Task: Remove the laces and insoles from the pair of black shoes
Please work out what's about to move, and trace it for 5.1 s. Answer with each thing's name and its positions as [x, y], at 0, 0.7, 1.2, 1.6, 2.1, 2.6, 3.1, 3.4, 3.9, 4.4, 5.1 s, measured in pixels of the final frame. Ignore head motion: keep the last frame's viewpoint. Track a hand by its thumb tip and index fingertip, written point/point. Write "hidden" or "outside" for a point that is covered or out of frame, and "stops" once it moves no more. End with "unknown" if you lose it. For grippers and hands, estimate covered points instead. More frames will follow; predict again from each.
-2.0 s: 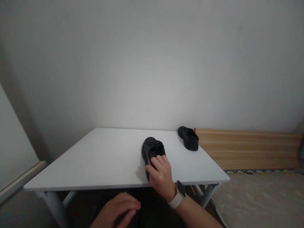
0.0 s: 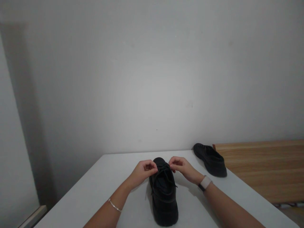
left hand: [159, 170]/[157, 171] [156, 162]/[153, 161] [150, 158]/[152, 165] [155, 175]/[153, 172] [157, 172]/[154, 173] [158, 168]/[155, 169] [154, 163]/[152, 162] [149, 158]/[148, 156] [153, 167]/[150, 173] [149, 162]/[149, 178] [156, 168]/[153, 169]
right hand: [170, 166]/[170, 167] [173, 160]/[171, 160] [171, 168]/[170, 172] [167, 172]/[168, 171] [167, 172]/[169, 172] [168, 161]/[171, 161] [170, 160]/[169, 155] [171, 163]/[168, 162] [173, 165]/[174, 167] [183, 149]/[187, 165] [168, 166]/[170, 166]

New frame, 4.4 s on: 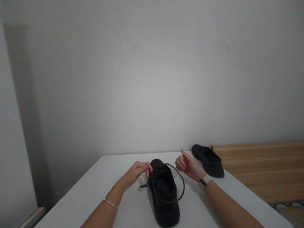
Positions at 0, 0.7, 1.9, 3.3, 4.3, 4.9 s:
black shoelace: [159, 168] [159, 167] [160, 168] [160, 163] [161, 166] [160, 160]
left hand: [150, 163]/[149, 178] [156, 169]/[153, 170] [153, 165]/[150, 166] [144, 159]/[142, 163] [155, 168]/[152, 170] [154, 163]/[152, 164]
right hand: [182, 150]/[185, 166] [168, 166]/[169, 167] [168, 161]/[168, 163] [175, 156]/[175, 159] [167, 165]/[165, 166] [165, 158]/[166, 161]

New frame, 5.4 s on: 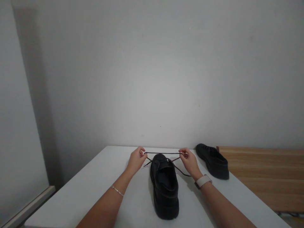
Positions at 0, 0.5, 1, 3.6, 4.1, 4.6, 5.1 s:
black leather shoe: [164, 187] [164, 187] [164, 187] hidden hidden [157, 191] [157, 191]
black shoelace: [162, 153] [149, 145] [138, 140] [98, 194] [95, 192] [97, 191] [97, 190]
left hand: [146, 155]/[146, 153] [123, 137]/[126, 136] [139, 109]/[145, 111] [101, 192]/[106, 190] [105, 192]/[106, 184] [106, 191]/[106, 185] [107, 191]/[107, 180]
right hand: [179, 154]/[179, 152] [185, 148]/[185, 146] [146, 146]/[146, 140] unknown

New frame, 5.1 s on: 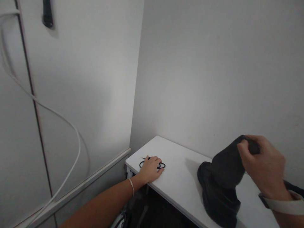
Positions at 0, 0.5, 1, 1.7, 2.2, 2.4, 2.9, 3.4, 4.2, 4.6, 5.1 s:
black leather shoe: [219, 198] [219, 198] [215, 192] [169, 139] [157, 138] [157, 138] [155, 141] stops
black leather shoe: outside outside outside outside outside outside outside [288, 201] [225, 193] [226, 187] [228, 197]
gray insole: [231, 160] [155, 158] [155, 161] [156, 168] [155, 177] [155, 177] [157, 169] [156, 170] [157, 168] [164, 166] [164, 166]
black shoelace: [303, 194] [303, 194] [303, 194] [303, 194] [303, 194] [303, 194] [303, 194] [303, 194] [303, 194] [303, 194] [215, 176]
left hand: [164, 170]/[163, 162] [160, 171]/[161, 154] [160, 166]/[162, 172] [164, 173]/[165, 166] [161, 170]/[167, 164] [162, 171]/[166, 162] [162, 169]/[164, 163] [162, 169]/[164, 163] [165, 169]/[164, 162] [188, 163]/[189, 164] [216, 178]/[219, 181]
right hand: [239, 143]/[239, 139] [157, 172]/[152, 170] [211, 197]/[210, 185] [168, 138]/[169, 137] [147, 140]/[149, 139] [147, 139]/[150, 138] [242, 168]/[243, 166] [284, 189]/[282, 189] [211, 199]/[209, 192] [225, 187]/[222, 187] [225, 182]/[220, 183]

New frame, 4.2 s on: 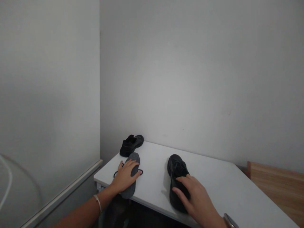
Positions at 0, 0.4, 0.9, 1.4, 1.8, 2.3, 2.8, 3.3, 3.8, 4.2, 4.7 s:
black leather shoe: [178, 181] [181, 176] [183, 184] [184, 180] [184, 185] [183, 185] [182, 186] stops
black shoelace: [178, 167] [178, 167] [184, 166] [183, 166] [184, 168] [186, 168] [186, 167] [187, 166] [179, 168] [180, 166] [187, 164]
left hand: [139, 173]/[139, 166] [158, 162]/[160, 162] [181, 169]/[184, 170] [184, 165]/[183, 167] [183, 165]/[183, 168] [185, 168]/[185, 164] [185, 167]/[185, 166] [184, 166]/[183, 167] [171, 151]/[171, 157] [179, 162]/[176, 164] [172, 152]/[170, 151]
right hand: [177, 189]/[176, 183] [188, 174]/[186, 175] [188, 170]/[185, 171] [187, 170]/[187, 168] [189, 168]/[187, 168] [189, 168]/[189, 169] [191, 166]/[190, 168] [195, 163]/[190, 166] [187, 165]/[186, 165] [185, 160]/[186, 164] [196, 158]/[192, 159]

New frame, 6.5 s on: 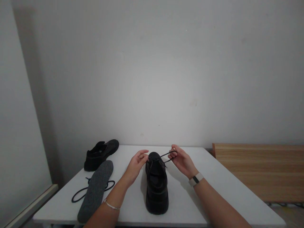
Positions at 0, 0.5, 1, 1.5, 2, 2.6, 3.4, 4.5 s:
black shoelace: [162, 159] [160, 161] [153, 161] [156, 161] [156, 161] [156, 161] [158, 159] [158, 156]
left hand: [149, 156]/[149, 152] [144, 155]/[146, 149] [139, 158]/[139, 147] [151, 161]/[149, 159] [151, 160]/[150, 161] [151, 159]/[148, 159] [149, 159]/[149, 163] [139, 155]/[142, 147]
right hand: [175, 147]/[172, 147] [166, 154]/[164, 156] [161, 160]/[163, 161] [162, 158]/[164, 160] [161, 159]/[163, 159] [163, 157]/[162, 157] [169, 152]/[168, 156] [168, 153]/[168, 156]

